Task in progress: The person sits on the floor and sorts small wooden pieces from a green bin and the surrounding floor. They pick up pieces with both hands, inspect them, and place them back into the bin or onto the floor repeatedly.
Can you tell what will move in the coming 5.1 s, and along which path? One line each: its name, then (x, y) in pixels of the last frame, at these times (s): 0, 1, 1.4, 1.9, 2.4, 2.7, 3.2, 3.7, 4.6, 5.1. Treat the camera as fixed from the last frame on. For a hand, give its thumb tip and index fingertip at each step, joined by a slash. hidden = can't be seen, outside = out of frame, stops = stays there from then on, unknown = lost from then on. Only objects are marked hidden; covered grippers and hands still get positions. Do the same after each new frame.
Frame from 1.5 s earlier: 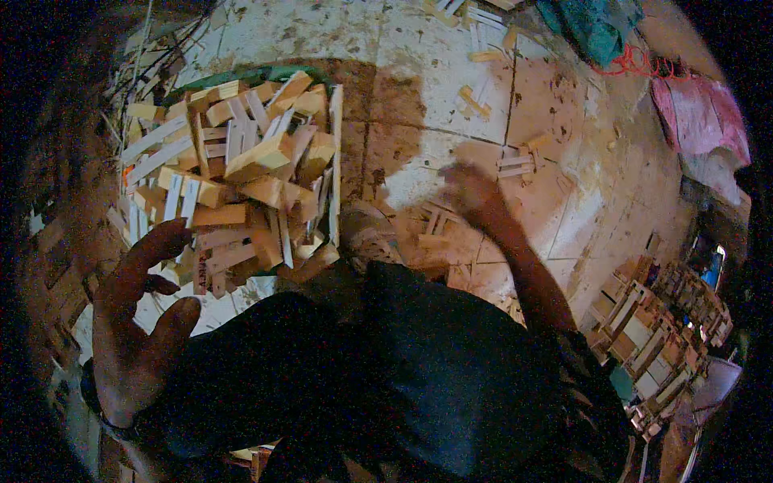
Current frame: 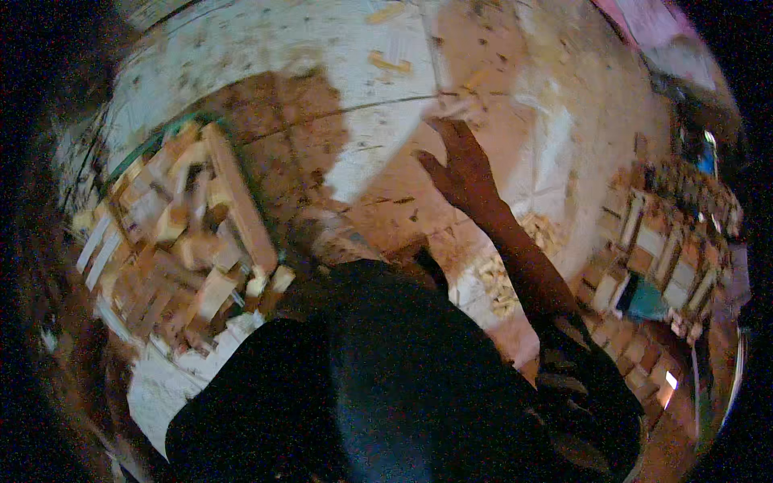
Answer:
wooden block with two white strips: (459, 100) (460, 104) (471, 81) (433, 77) (416, 61) (402, 60) (377, 40) (150, 202) (188, 204) (188, 204)
wooden block with two white strips: (389, 58) (389, 58) (389, 58) (389, 58) (389, 58) (380, 58) (302, 47) (127, 241) (118, 276) (139, 260)
left hand: (116, 355)/(91, 322) (118, 337)/(104, 303) (123, 336)/(111, 302) (119, 335)/(105, 299) (128, 346)/(109, 315) (129, 342)/(113, 306) (102, 325)/(95, 295) (150, 336)/(117, 288) (159, 318)/(121, 266) (163, 301)/(139, 269)
right hand: (417, 165)/(429, 130) (453, 115)/(477, 102) (472, 79)/(472, 78) (432, 81)/(445, 66) (409, 79)/(422, 43) (395, 79)/(395, 48) (366, 78)/(366, 42) (168, 240)/(130, 205) (155, 249)/(89, 227) (196, 196)/(151, 200)

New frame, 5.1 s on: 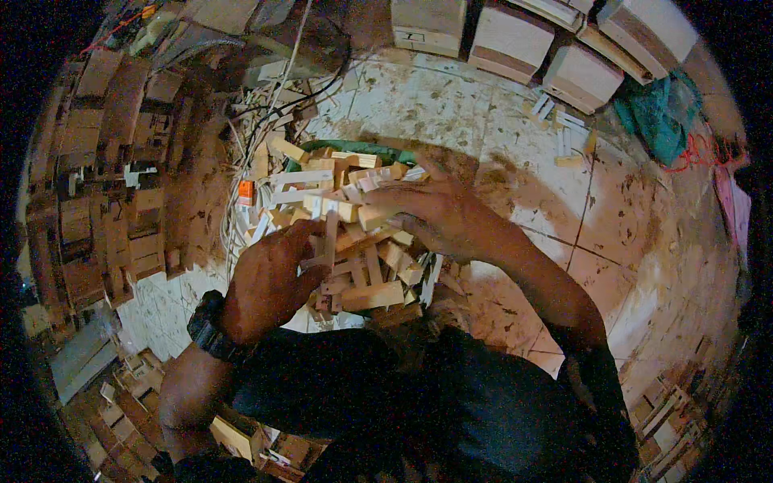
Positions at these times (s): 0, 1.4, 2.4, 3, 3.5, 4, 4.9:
wooden block with two white strips: (411, 176) (376, 146) (398, 190) (461, 117) (414, 167) (423, 153) (420, 166)
left hand: (324, 269)/(319, 232) (322, 257)/(323, 217) (321, 271)/(325, 230) (421, 167)/(421, 152) (400, 203)/(419, 189) (400, 173)/(407, 154) (283, 300)/(267, 241)
right hand: (406, 222)/(374, 198) (395, 158)/(379, 153) (439, 202)/(406, 181) (476, 133)/(467, 120) (428, 178)/(420, 171) (444, 157)/(440, 141) (544, 152)/(552, 143)

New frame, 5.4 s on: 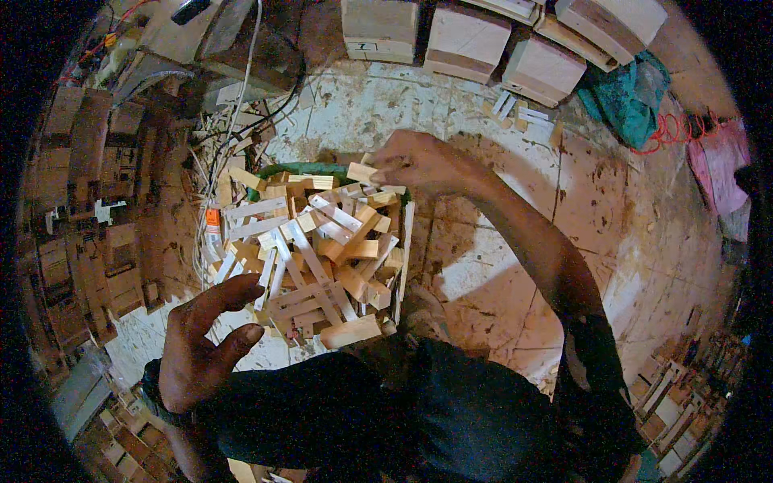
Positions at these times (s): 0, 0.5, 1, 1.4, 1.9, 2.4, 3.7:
wooden block with two white strips: (365, 173) (376, 164) stops
wooden block with two white strips: (502, 106) (502, 106) (506, 105) (494, 120) (331, 324) (335, 367) (349, 344)
left hand: (265, 331)/(252, 278) (273, 326)/(264, 274) (265, 317)/(255, 265) (263, 325)/(255, 270) (212, 284)/(208, 248) (319, 386)/(324, 372) (343, 343)/(351, 343)
right hand: (374, 186)/(368, 161) (381, 175)/(381, 154) (494, 128)/(498, 111) (488, 130)/(491, 111) (401, 337)/(360, 289) (380, 367)/(352, 360) (390, 334)/(373, 322)

